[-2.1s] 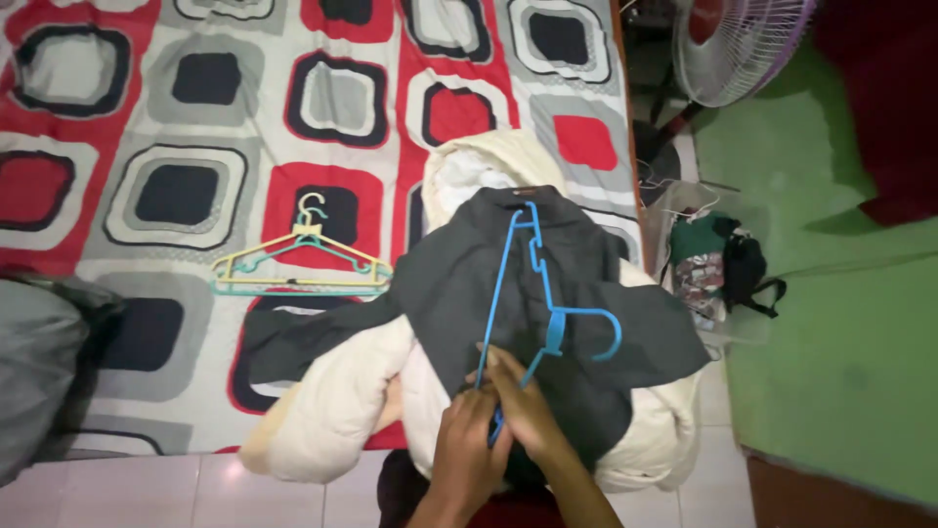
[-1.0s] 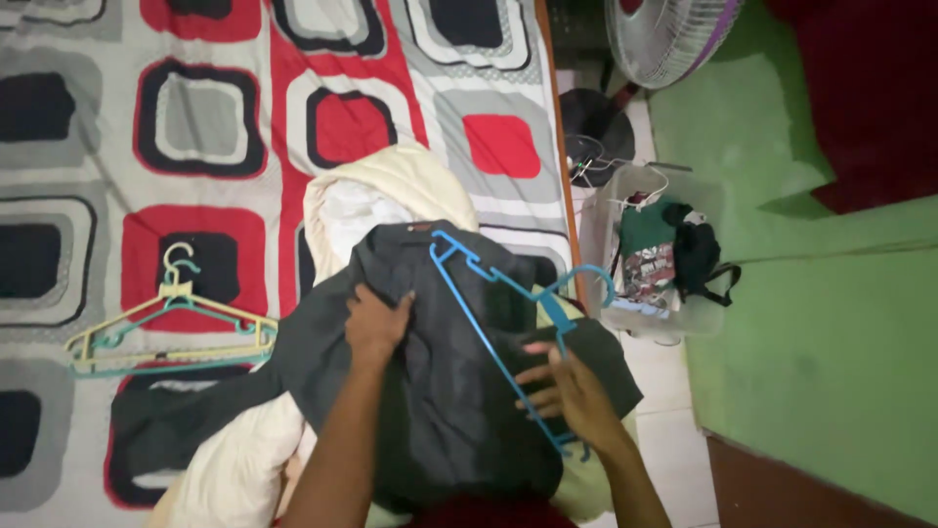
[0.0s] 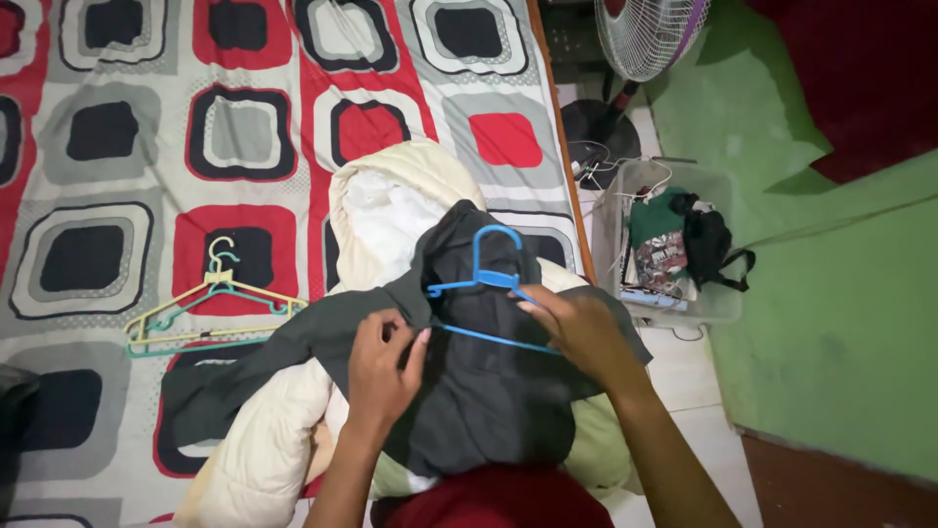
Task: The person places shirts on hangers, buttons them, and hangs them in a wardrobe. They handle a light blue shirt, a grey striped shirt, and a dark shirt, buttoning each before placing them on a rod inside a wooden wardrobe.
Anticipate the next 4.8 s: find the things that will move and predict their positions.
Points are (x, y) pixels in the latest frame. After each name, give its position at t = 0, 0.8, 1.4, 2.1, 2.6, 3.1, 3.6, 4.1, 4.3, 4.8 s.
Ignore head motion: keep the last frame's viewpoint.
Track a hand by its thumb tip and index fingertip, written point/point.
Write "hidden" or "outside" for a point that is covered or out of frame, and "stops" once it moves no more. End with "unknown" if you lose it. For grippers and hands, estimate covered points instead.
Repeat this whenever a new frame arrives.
blue plastic hanger: (495, 304) (437, 357) (393, 314) (368, 324) (347, 329) (360, 342) (352, 313) (373, 260) (392, 252) (408, 239)
dark grey shirt: (462, 359) (471, 371) (458, 370) (457, 372) (446, 385) (468, 384) (465, 382) (453, 375) (462, 377) (460, 387)
left hand: (428, 332)/(412, 347) (431, 358)/(411, 327) (377, 318)/(371, 312) (361, 337)/(354, 332) (341, 332)/(327, 342) (383, 346)/(368, 344) (371, 305)/(357, 305) (380, 266)/(363, 268) (414, 256)/(393, 258) (423, 228)/(380, 226)
right hand: (528, 309)/(519, 295) (469, 359)/(466, 339) (464, 313)/(498, 301) (512, 281)/(501, 279) (470, 315)/(493, 320) (533, 255)/(540, 264) (474, 317)/(484, 321) (568, 274)/(580, 257) (541, 250)/(560, 212) (530, 232)/(526, 207)

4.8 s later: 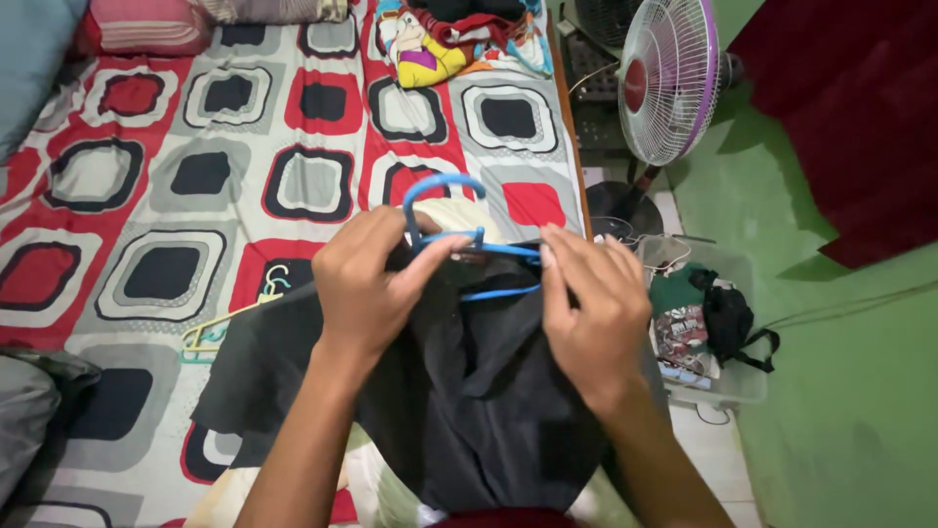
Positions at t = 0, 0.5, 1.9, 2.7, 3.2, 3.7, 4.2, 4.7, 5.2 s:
blue plastic hanger: (447, 257) (454, 255) (485, 212) (490, 258) stops
dark grey shirt: (476, 389) (461, 384) (478, 339) (482, 353) (489, 361) (486, 353) (487, 351) (490, 361) (492, 360)
left hand: (463, 236)/(432, 231) (466, 239)/(418, 235) (488, 341)/(472, 327) (470, 323)/(475, 314) (483, 333)/(490, 324) (483, 312)/(482, 312) (485, 305)/(483, 308) (475, 318)/(478, 318) (498, 332)/(492, 335)
right hand: (543, 252)/(541, 232) (560, 264)/(590, 212) (515, 189)/(517, 171) (479, 307)/(497, 311) (498, 322)/(504, 326) (512, 325)/(512, 330) (512, 320)/(513, 319) (515, 329)/(517, 327) (519, 336)/(523, 328)

